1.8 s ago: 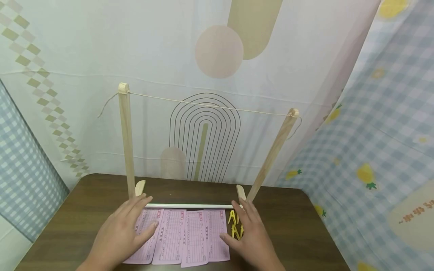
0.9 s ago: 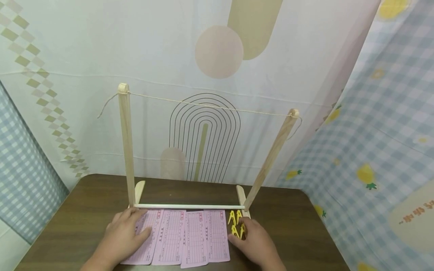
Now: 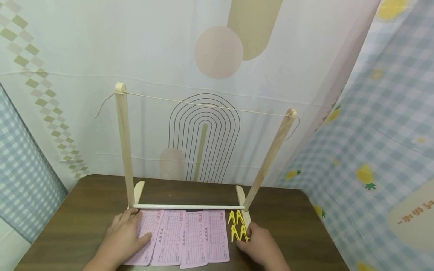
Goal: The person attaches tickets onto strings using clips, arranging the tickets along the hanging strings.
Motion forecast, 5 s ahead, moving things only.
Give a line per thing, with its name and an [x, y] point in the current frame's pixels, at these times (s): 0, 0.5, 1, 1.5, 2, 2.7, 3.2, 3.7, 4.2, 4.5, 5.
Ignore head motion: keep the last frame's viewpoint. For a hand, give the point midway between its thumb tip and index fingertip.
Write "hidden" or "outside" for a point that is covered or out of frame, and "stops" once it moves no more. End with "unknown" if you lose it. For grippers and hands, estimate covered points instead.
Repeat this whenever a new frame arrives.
pink paper ticket: [146, 237] [147, 236] [148, 236] [149, 235] [150, 235] [152, 227] [152, 219] [152, 211] [152, 198] [151, 189] [150, 172]
yellow clothespin: [243, 233] [243, 233] [243, 233] [243, 232] [243, 232] [242, 236] [245, 236] [240, 228] [240, 210] [236, 201] [226, 184]
left hand: [149, 222] [149, 224] [152, 227] [154, 226] [154, 223] [152, 219] [151, 212] [150, 203] [149, 190] [147, 182] [147, 166]
right hand: [244, 240] [243, 242] [244, 243] [244, 239] [245, 239] [246, 246] [252, 244] [247, 227] [246, 210] [241, 198] [231, 181]

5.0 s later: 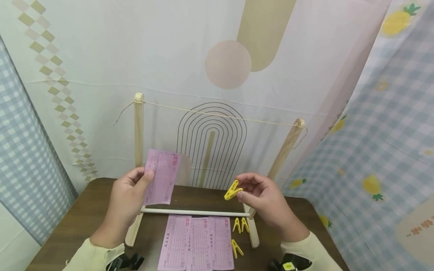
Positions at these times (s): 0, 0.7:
pink paper ticket: [161, 177] [166, 158]
yellow clothespin: [233, 190] [224, 152]
left hand: [156, 171] [161, 152]
right hand: [238, 188] [230, 151]

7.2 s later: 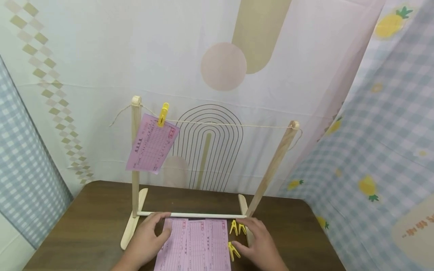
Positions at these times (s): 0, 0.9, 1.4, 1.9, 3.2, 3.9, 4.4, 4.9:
pink paper ticket: [173, 245] [173, 245] [171, 246] [171, 246] [169, 243] [171, 241] [176, 216] [183, 205]
yellow clothespin: [233, 251] [233, 251] [233, 249] [233, 248] [238, 237] [237, 233] [232, 227] [227, 213]
left hand: [173, 219] [172, 226] [173, 230] [173, 231] [170, 228] [172, 223] [171, 206] [177, 196]
right hand: [235, 232] [238, 257] [237, 257] [236, 256] [242, 235] [242, 231] [238, 225] [232, 210]

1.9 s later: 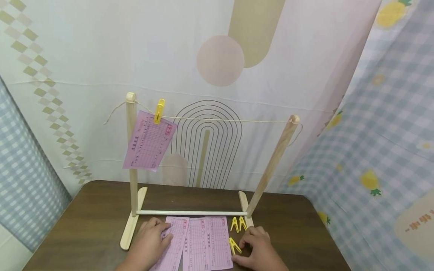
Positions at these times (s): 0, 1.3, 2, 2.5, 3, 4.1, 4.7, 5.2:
pink paper ticket: [172, 245] [169, 242] [171, 240] [175, 215] [182, 204] [190, 179] [192, 169] [195, 162]
yellow clothespin: [234, 245] [239, 234] [238, 230] [233, 224] [227, 211] [230, 170] [226, 149] [217, 129]
left hand: [173, 230] [170, 227] [172, 222] [171, 204] [177, 195] [182, 168] [185, 156] [187, 150]
right hand: [237, 254] [243, 232] [243, 228] [238, 222] [233, 208] [236, 167] [232, 144] [223, 123]

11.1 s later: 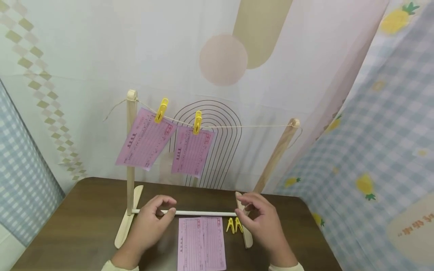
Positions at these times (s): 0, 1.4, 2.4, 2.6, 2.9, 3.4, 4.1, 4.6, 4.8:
pink paper ticket: [191, 245] [191, 245] [187, 248] [185, 247] [184, 247] [186, 246] [191, 247] [196, 232] [198, 222]
yellow clothespin: [239, 224] [239, 224] [239, 227] [238, 227] [238, 227] [240, 224] [243, 219] stops
left hand: [178, 206] [185, 223] [186, 233] [187, 231] [185, 223] [186, 231] [190, 230] [193, 219] [194, 211]
right hand: [237, 204] [239, 222] [237, 231] [237, 231] [238, 233] [243, 228] [248, 219] [248, 217] [249, 215]

